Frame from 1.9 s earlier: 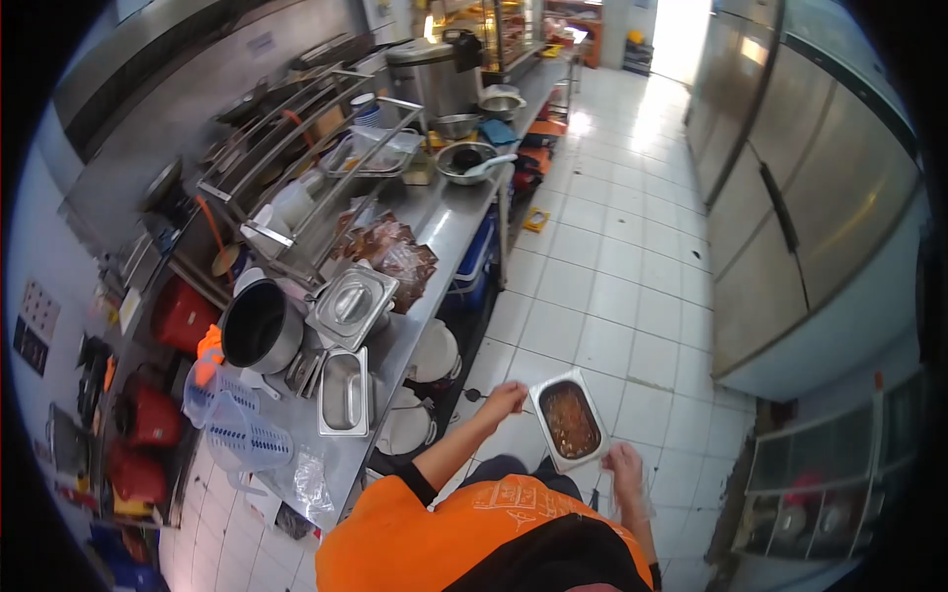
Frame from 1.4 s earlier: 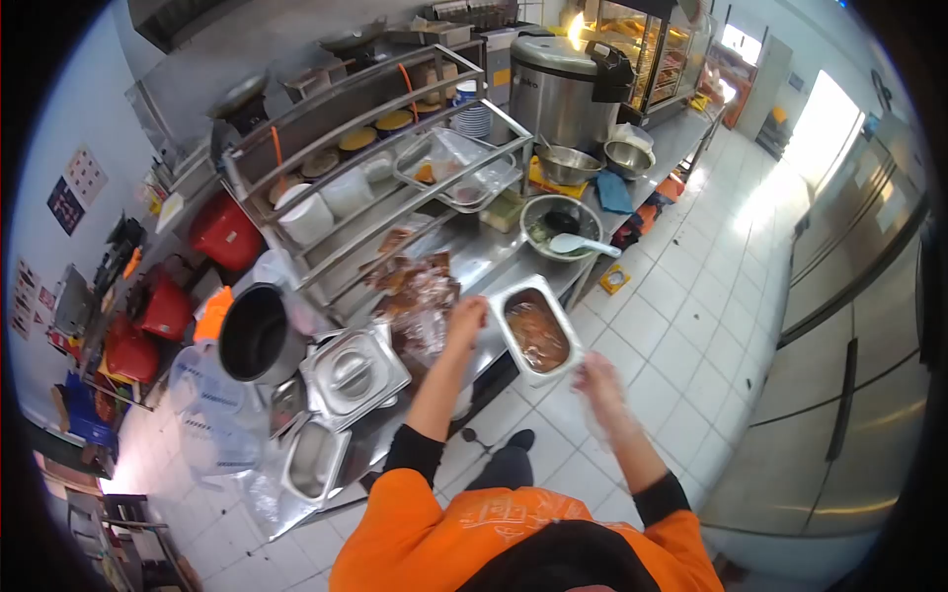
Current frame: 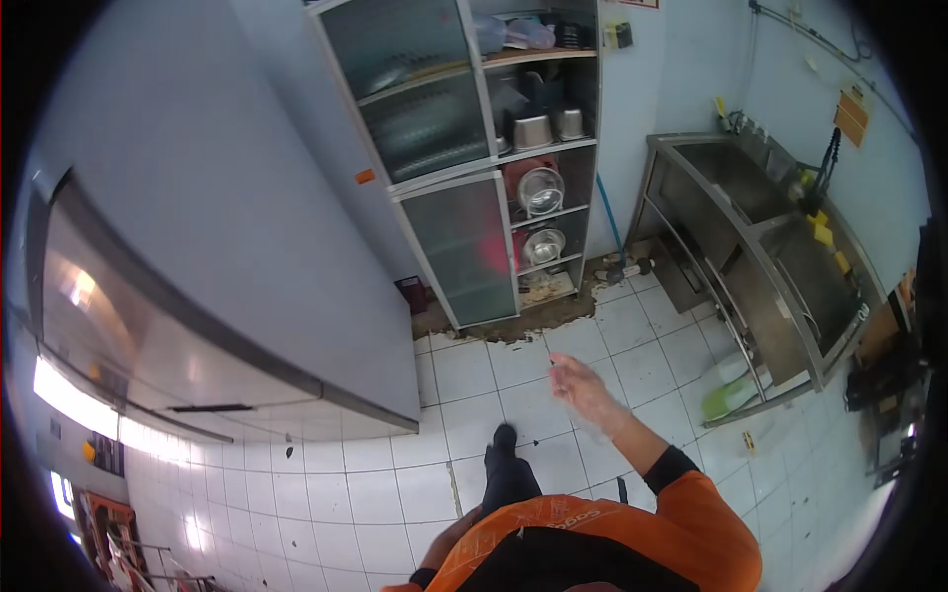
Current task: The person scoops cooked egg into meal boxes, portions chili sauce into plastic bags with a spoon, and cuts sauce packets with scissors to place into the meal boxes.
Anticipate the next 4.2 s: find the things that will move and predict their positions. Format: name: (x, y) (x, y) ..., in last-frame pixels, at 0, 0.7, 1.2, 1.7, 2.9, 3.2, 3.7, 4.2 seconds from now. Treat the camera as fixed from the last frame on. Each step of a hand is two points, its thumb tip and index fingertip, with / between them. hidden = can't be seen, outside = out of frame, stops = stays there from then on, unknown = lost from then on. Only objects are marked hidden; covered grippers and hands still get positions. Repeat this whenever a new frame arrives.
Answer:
left hand: (488, 515)/(483, 511) (480, 336)/(484, 335) (467, 345)/(469, 347) (635, 236)/(652, 245) outside unknown
right hand: (560, 369)/(552, 357) (544, 83)/(548, 77) (542, 78)/(551, 67) (639, 284)/(653, 270) unknown

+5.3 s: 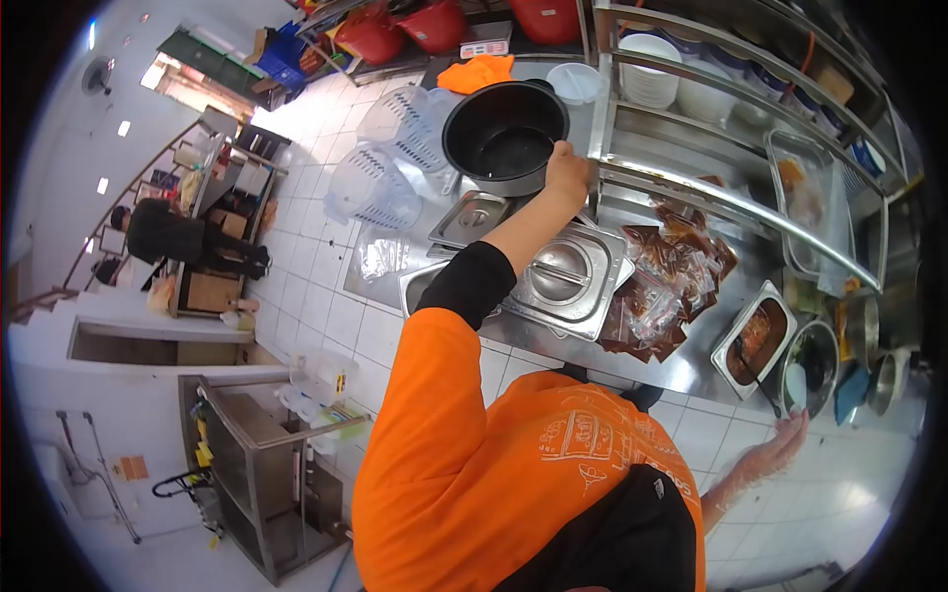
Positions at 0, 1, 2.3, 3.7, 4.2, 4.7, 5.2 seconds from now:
small clear zip bag: hidden (397, 257) (719, 376) (706, 378) (710, 395) (685, 399) (681, 397)
left hand: (576, 174)/(571, 172) (409, 274)/(418, 287) (713, 389)/(712, 387) (701, 389)/(693, 387) (705, 415)/(701, 412) (671, 407)/(668, 413) (666, 397)/(666, 384)
right hand: (795, 424)/(805, 410) (751, 423)/(764, 414) (725, 414)/(743, 385) (721, 414)/(728, 400) (717, 431)/(719, 433) (699, 427)/(699, 425) (702, 412)/(705, 412)

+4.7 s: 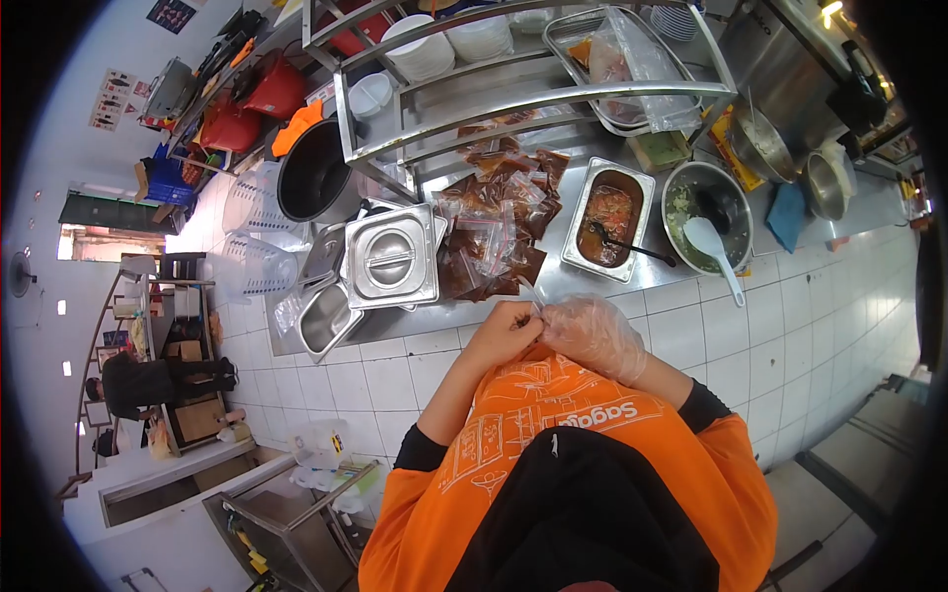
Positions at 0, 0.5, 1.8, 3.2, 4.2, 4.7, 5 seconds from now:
black long-handled spoon: (630, 247) (630, 247) (630, 247) (635, 236) (644, 228) (637, 236) (639, 257)
small clear zip bag: (536, 309) (530, 310) (512, 272) (505, 282) (516, 286) (513, 281) (507, 278)
left hand: (536, 323)/(538, 330) (518, 316)/(514, 304) (530, 297)/(520, 250) (495, 278)/(504, 254) (527, 300)/(508, 260) (522, 288)/(511, 254) (508, 283)/(508, 255)
right hand: (555, 329)/(556, 327) (555, 313)/(562, 312) (675, 301)/(665, 283) (642, 247)/(641, 243) (645, 233)/(645, 226) (644, 245)/(645, 245) (638, 255)/(640, 254)

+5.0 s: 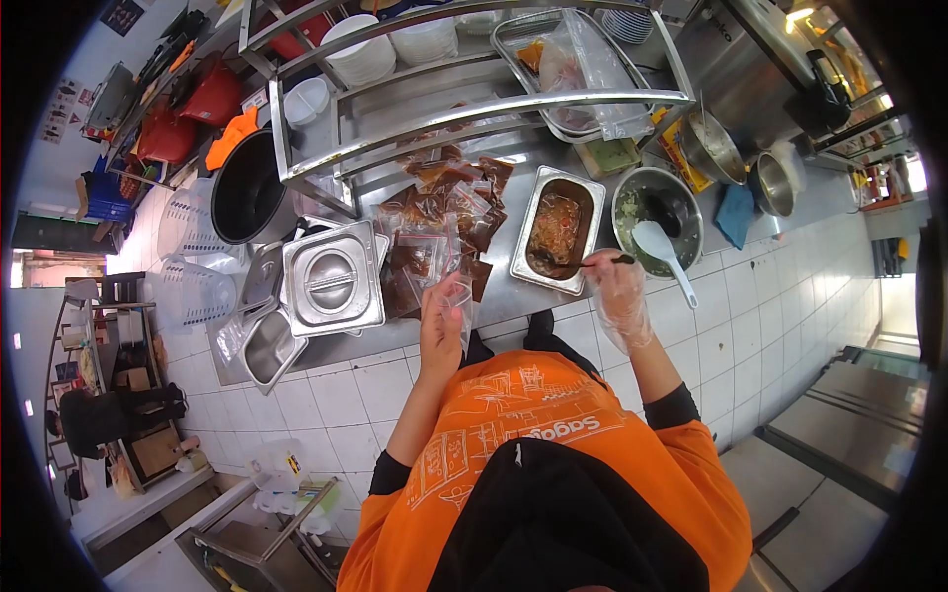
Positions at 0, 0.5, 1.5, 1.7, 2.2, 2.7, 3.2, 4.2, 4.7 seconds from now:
black long-handled spoon: (590, 265) (591, 258) (596, 258) (600, 252) (589, 271) (600, 255) (599, 255) (619, 188) (602, 132)
small clear zip bag: (458, 300) (458, 300) (466, 294) (465, 292) (465, 293) (466, 296) (466, 291) (544, 222) (579, 202)
left hand: (459, 306)/(456, 275) (464, 310)/(456, 277) (483, 319)/(453, 268) (482, 317)/(455, 267) (480, 316)/(460, 269) (483, 319)/(463, 271) (484, 313)/(460, 266) (548, 240)/(550, 192) (591, 228)/(577, 184)
right hand: (591, 266)/(593, 265) (605, 264)/(601, 267) (637, 241)/(614, 251) (634, 239)/(619, 251) (596, 278)/(597, 271) (644, 243)/(622, 251) (652, 248)/(629, 253) (647, 172)/(653, 167) (619, 113)/(605, 79)

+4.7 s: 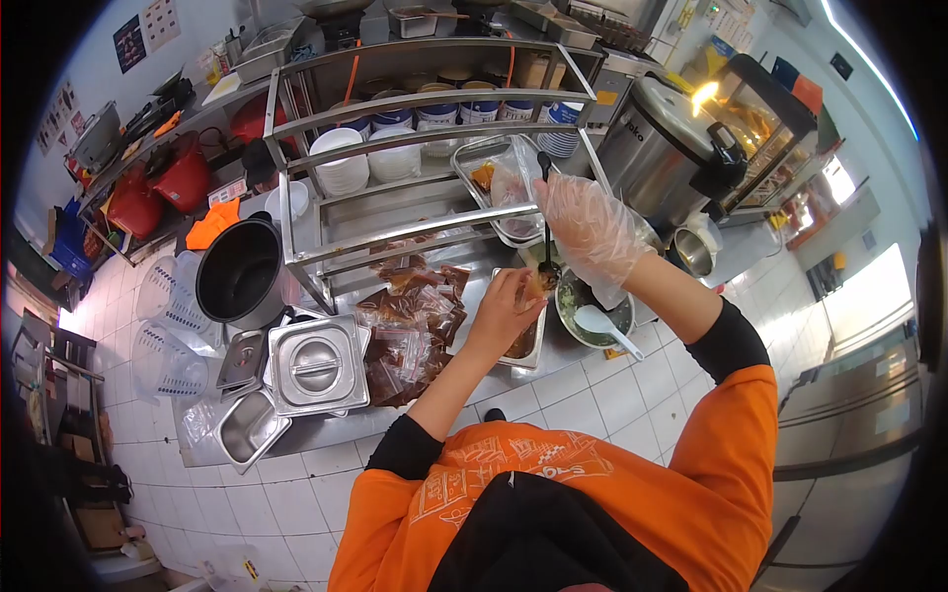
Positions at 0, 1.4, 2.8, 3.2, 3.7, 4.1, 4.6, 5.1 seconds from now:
black long-handled spoon: (547, 229) (522, 303) hidden hidden (512, 301) stops
small clear zip bag: (532, 286) (499, 302) (526, 312) (556, 304) (659, 281) hidden hidden hidden
small clear zip bag: hidden hidden hidden hidden hidden hidden (197, 419) (171, 424)
left hand: (543, 304)/(529, 272) (484, 283)/(482, 256) (523, 304)/(522, 297) (534, 307)/(535, 293) (352, 388)/(328, 369) (217, 464)/(205, 457) (211, 429)/(202, 423) (169, 428)/(164, 428)
right hand: (559, 212)/(550, 190) (536, 292)/(541, 283) (536, 301)/(541, 295) (590, 298)/(594, 292) (660, 278)/(658, 283) (662, 282)/(666, 281) (631, 285)/(631, 278) (459, 327)/(450, 315)

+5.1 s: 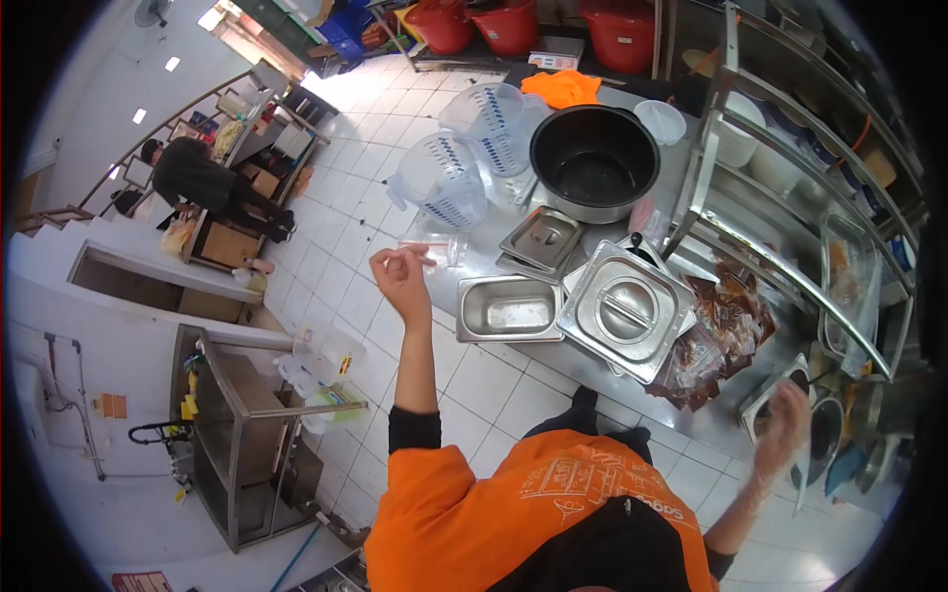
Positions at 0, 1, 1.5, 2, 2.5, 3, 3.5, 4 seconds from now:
small clear zip bag: (425, 253) (709, 469) (696, 546) (670, 586) (649, 587) (656, 559) (672, 540) (703, 470)
left hand: (419, 254)/(413, 252) (695, 471)/(695, 463) (674, 548)/(677, 545) (649, 587)/(647, 588) (641, 588)/(629, 585) (645, 559)/(659, 548) (657, 540)/(706, 503) (689, 484)/(727, 454)
right hand: (777, 405)/(780, 388) (707, 495)/(702, 489) (674, 575)/(681, 566) outside outside (654, 575)/(656, 571) (673, 569)/(689, 550) (688, 513)/(697, 480)

